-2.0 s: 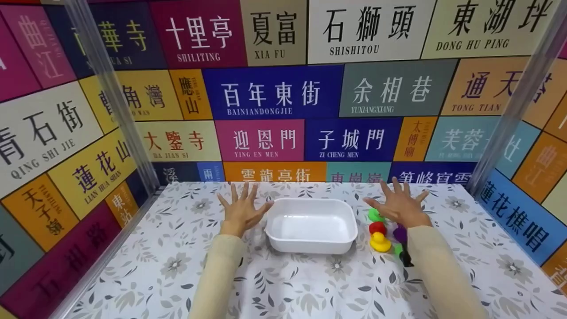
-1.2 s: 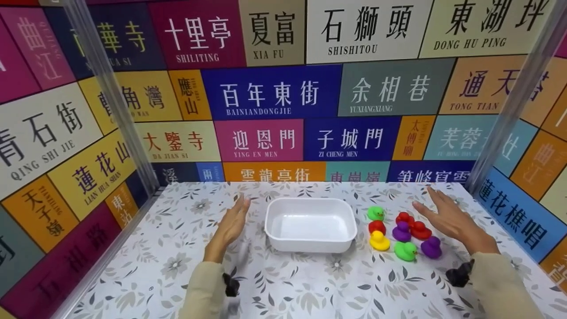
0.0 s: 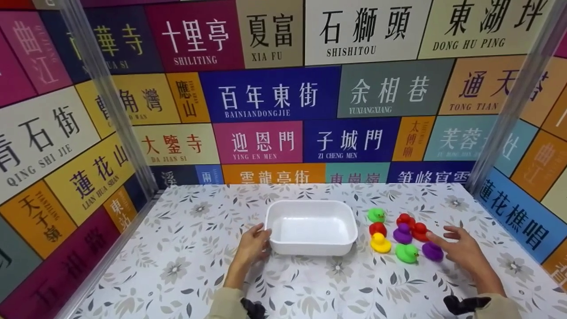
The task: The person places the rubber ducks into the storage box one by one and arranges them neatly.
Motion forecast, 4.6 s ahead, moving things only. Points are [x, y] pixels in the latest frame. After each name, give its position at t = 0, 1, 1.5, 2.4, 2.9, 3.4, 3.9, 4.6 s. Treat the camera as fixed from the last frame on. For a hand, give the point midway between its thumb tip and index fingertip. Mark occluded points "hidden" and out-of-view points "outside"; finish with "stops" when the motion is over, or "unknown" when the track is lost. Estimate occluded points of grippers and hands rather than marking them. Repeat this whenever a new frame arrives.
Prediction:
purple rubber duck: [432, 251] [432, 251] [432, 246] [418, 231] [405, 225] [390, 222] [369, 220] [343, 216]
right hand: [443, 225] [437, 236] [436, 232] [419, 219] [409, 216] [397, 213] [376, 210] [350, 207]

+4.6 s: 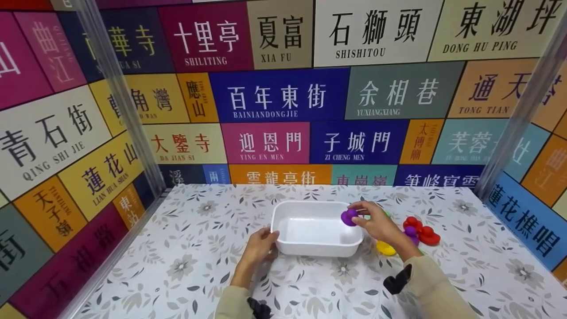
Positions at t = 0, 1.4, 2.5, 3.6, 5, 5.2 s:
purple rubber duck: [350, 217] [302, 222] [289, 224] stops
right hand: [357, 209] [308, 216] [294, 217] [290, 214] [339, 204] [360, 197]

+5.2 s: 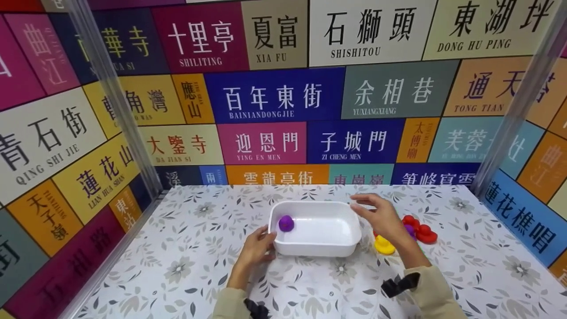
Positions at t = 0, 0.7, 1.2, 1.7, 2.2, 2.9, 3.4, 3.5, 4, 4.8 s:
red rubber duck: [427, 235] [427, 235] [427, 235] [427, 235] [424, 233] [423, 232] [425, 225] [425, 222] [414, 217] [386, 210]
right hand: [357, 197] [404, 192] [427, 199] [430, 214] [428, 220] [426, 222] [427, 216] [427, 213] [416, 206] [394, 201]

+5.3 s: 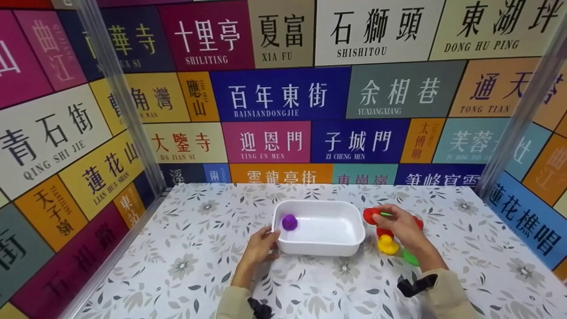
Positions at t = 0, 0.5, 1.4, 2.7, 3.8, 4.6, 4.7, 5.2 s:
red rubber duck: [372, 215] [354, 215] [320, 216] [305, 221] stops
right hand: [379, 206] [361, 206] [326, 210] [310, 216] [327, 212] [388, 214] [396, 214] [421, 222]

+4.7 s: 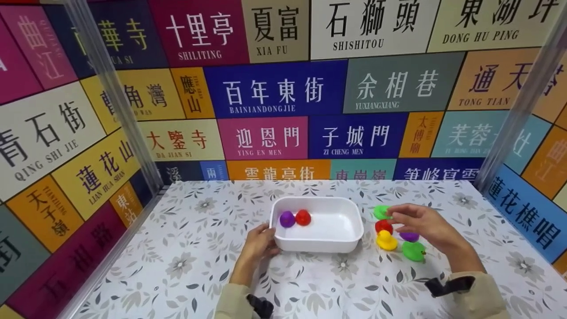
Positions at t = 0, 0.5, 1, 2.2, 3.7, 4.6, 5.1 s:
green rubber duck: [414, 252] [414, 252] [414, 252] [413, 250] [400, 225] [394, 214] [376, 203]
right hand: [394, 209] [420, 218] [422, 234] [419, 241] [405, 215] [399, 204] [381, 192]

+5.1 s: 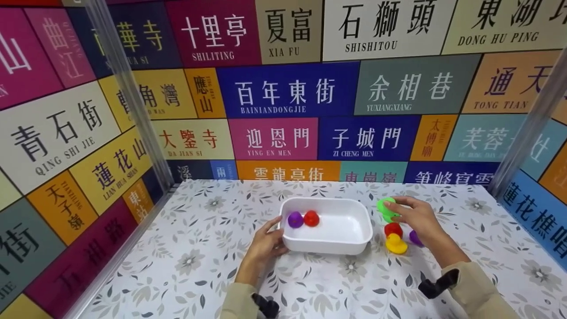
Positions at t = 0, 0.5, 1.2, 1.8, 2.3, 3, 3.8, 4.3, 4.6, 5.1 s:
green rubber duck: [386, 206] [366, 209] [343, 208] [334, 210] [327, 217] stops
right hand: [392, 195] [371, 198] [347, 200] [337, 203] [331, 210] [332, 213] [338, 205] [356, 201] [372, 197] [411, 190]

